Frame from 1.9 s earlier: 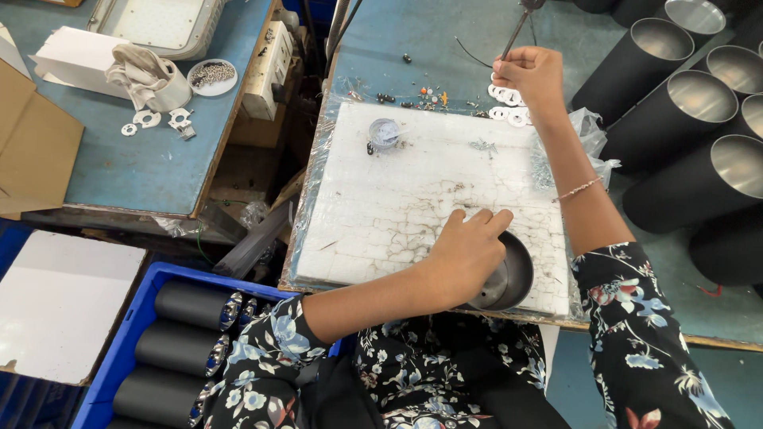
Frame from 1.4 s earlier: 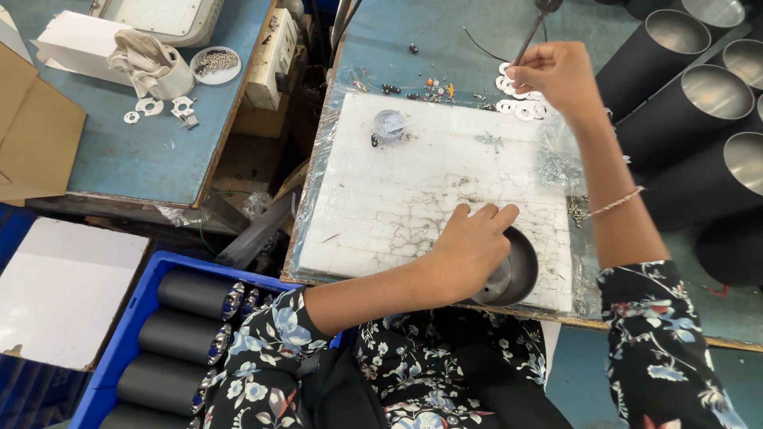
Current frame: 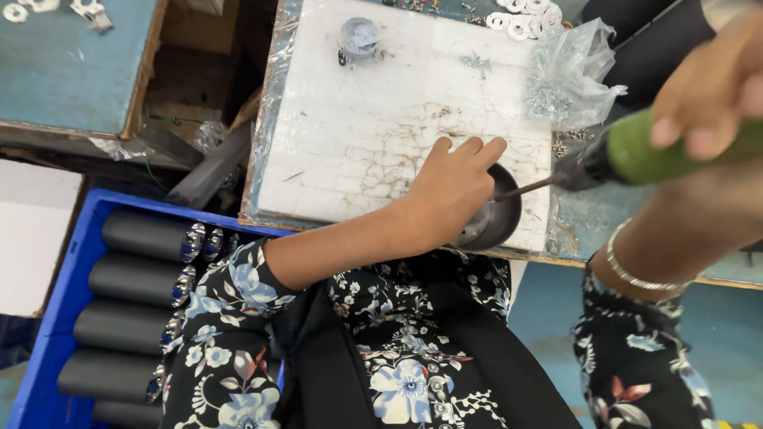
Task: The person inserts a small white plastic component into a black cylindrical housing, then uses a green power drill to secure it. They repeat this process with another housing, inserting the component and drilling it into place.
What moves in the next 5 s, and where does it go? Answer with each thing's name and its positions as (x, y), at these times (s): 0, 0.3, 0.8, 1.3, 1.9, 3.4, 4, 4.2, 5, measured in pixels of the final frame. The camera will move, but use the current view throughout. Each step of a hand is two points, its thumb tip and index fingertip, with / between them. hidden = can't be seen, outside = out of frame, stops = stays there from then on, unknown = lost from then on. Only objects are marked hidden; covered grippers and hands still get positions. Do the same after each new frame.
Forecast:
black cylindrical housing: (491, 211) (491, 212) (489, 211) (487, 207) (467, 200) (467, 200) (467, 200) (467, 200) (467, 219)
green power drill: hidden (643, 168) (637, 151) (645, 121) (686, 93) (647, 89) (641, 90) (641, 100) (630, 110)
left hand: (472, 210)/(466, 202) (465, 207)/(464, 200) (474, 204)/(472, 197) (473, 200)/(473, 189) (439, 133)/(433, 119) (481, 184)/(454, 172) (485, 192)/(461, 153) (482, 265)/(421, 148) (483, 275)/(436, 185)

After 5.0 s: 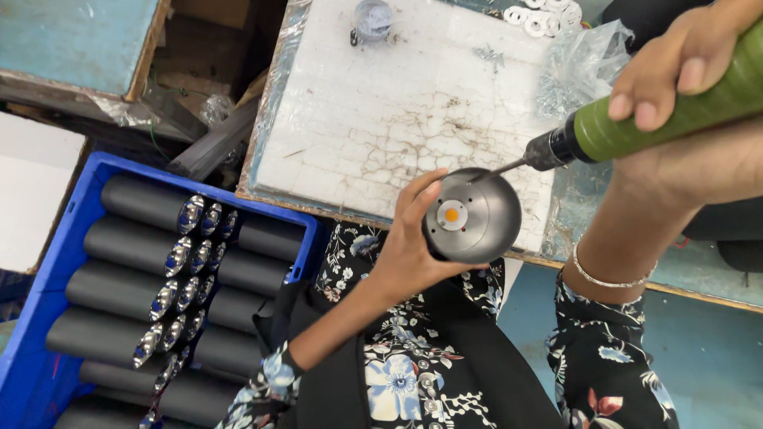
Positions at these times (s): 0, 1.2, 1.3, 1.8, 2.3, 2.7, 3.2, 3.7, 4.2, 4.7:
black cylindrical housing: (470, 217) (483, 199) (481, 202) (485, 200) (486, 203) (487, 205) (489, 207) (481, 210) (486, 215) (487, 217)
green power drill: (650, 114) (653, 119) (654, 126) (666, 114) (672, 125) (672, 138) (666, 141) (665, 129) (665, 136) (656, 142)
left hand: (482, 275)/(440, 179) (421, 256)/(413, 216) (421, 256)/(410, 218) (431, 265)/(429, 215) (426, 264)/(428, 217) (427, 258)/(424, 224) (429, 260)/(429, 229) (457, 216)/(457, 203) (465, 215)/(454, 202) (466, 212)/(461, 200)
right hand: outside/(695, 103) outside/(681, 111) outside/(685, 103) outside/(668, 68) outside/(676, 79) outside/(671, 99) outside/(649, 110) outside/(650, 111) outside/(661, 111) outside/(659, 104)

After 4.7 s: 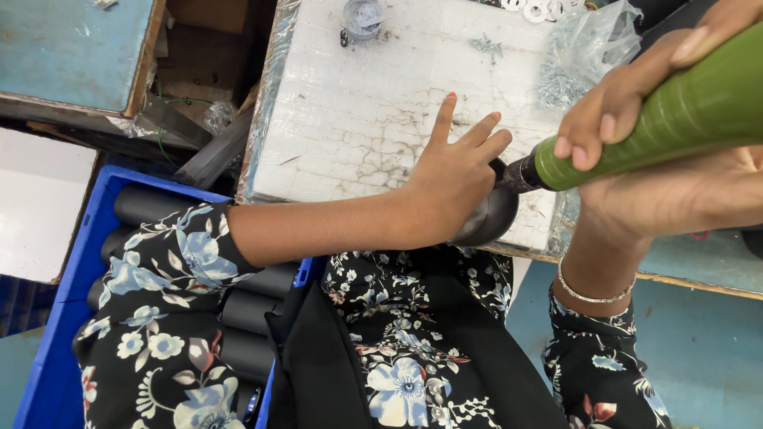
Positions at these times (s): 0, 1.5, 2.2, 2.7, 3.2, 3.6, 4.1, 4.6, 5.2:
black cylindrical housing: (489, 210) (488, 211) (486, 211) (482, 207) (478, 206) (470, 207) (477, 199) stops
green power drill: (656, 125) (646, 130) (680, 149) (730, 152) (738, 125) (736, 136) (690, 131) (664, 150) (654, 154)
left hand: (467, 206)/(461, 194) (470, 198)/(479, 180) (473, 202)/(482, 181) (471, 202)/(485, 181) (461, 205)/(481, 181) (457, 186)/(496, 153) (454, 179)/(475, 133) (458, 177)/(474, 138) (459, 175)/(474, 141)
right hand: outside/(660, 83) (756, 163)/(609, 100) outside/(610, 106) outside/(604, 101) outside/(611, 96) outside/(618, 103) outside/(611, 101) outside/(595, 97) outside/(594, 100)

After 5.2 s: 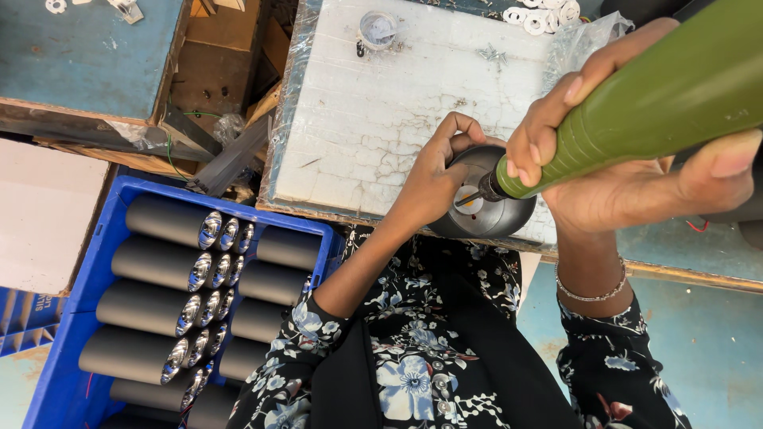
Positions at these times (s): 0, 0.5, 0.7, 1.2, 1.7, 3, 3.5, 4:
black cylindrical housing: (484, 197) (483, 201) (482, 202) (504, 204) (493, 216) hidden hidden hidden
green power drill: (638, 105) (636, 119) (667, 136) (732, 93) hidden hidden hidden hidden
left hand: (464, 172)/(478, 139) (474, 168)/(479, 140) (476, 167)/(480, 140) (480, 186)/(513, 153) (456, 197)/(492, 180) (434, 70)/(443, 62) (426, 67)/(434, 61) (431, 71)/(438, 64)
right hand: (755, 178)/(587, 91) (552, 150)/(559, 111) (513, 147)/(547, 125) (739, 17)/outside unknown

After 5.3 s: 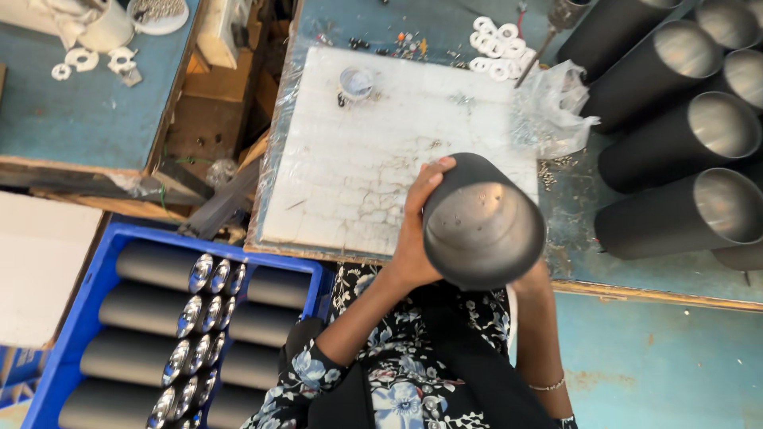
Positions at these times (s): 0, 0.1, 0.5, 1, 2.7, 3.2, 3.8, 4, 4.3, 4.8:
black cylindrical housing: (480, 222) (469, 219) (447, 193) (441, 198) (441, 198) (441, 198) (441, 192) (444, 196) (449, 218) (453, 214)
white and yellow LED chip with wires: hidden hidden hidden hidden outside (532, 130) (475, 115) (477, 167) (510, 241) (500, 240)
left hand: (480, 254)/(435, 181) (476, 254)/(425, 177) (471, 240)/(408, 177) (382, 205)/(388, 169) (437, 171)/(412, 127) (377, 143)/(369, 127) (439, 169)/(430, 175) (439, 187)/(430, 190) (444, 216)/(439, 205) (443, 210)/(441, 205)
right hand: (492, 227)/(493, 212) (483, 227)/(489, 204) (431, 238)/(442, 200) (533, 136)/(514, 130) outside (696, 139)/(691, 116) (531, 169)/(541, 161) (490, 201)/(498, 189) (476, 219)/(482, 205) (476, 217)/(480, 203)

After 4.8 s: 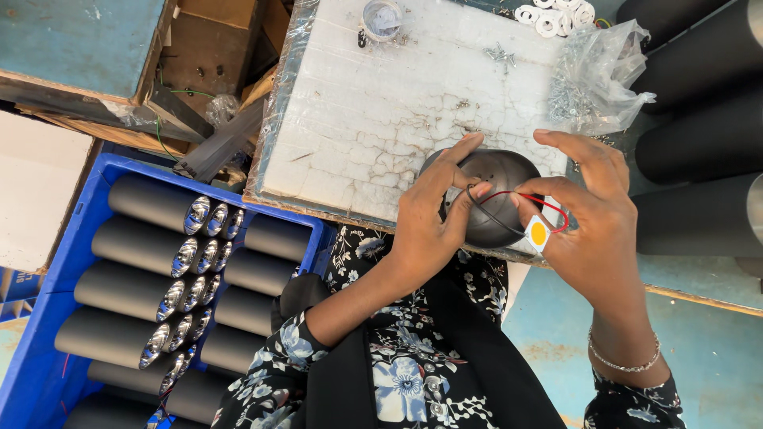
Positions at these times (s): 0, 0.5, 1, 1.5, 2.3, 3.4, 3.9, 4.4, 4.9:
black cylindrical housing: (491, 198) (486, 191) (485, 186) (486, 185) (476, 198) (464, 193) (469, 171) stops
white and yellow LED chip with wires: (538, 234) (545, 220) (524, 207) (517, 203) (508, 204) (465, 176) (466, 159) (472, 152) (501, 155)
left hand: (477, 190)/(476, 184) (477, 186)/(472, 181) (447, 173)/(447, 170) (462, 173)/(451, 161) (448, 189)/(457, 166) (433, 162)/(440, 151) (435, 156)/(441, 146) (438, 149)/(444, 142) (454, 176)/(457, 164)
right hand: (514, 203)/(522, 188) (497, 202)/(502, 186) (493, 194)/(498, 180) (489, 190)/(497, 178) (483, 205)/(486, 195) (472, 193)/(480, 185) (496, 190)/(500, 177) (485, 170)/(487, 166) (530, 158)/(522, 156)

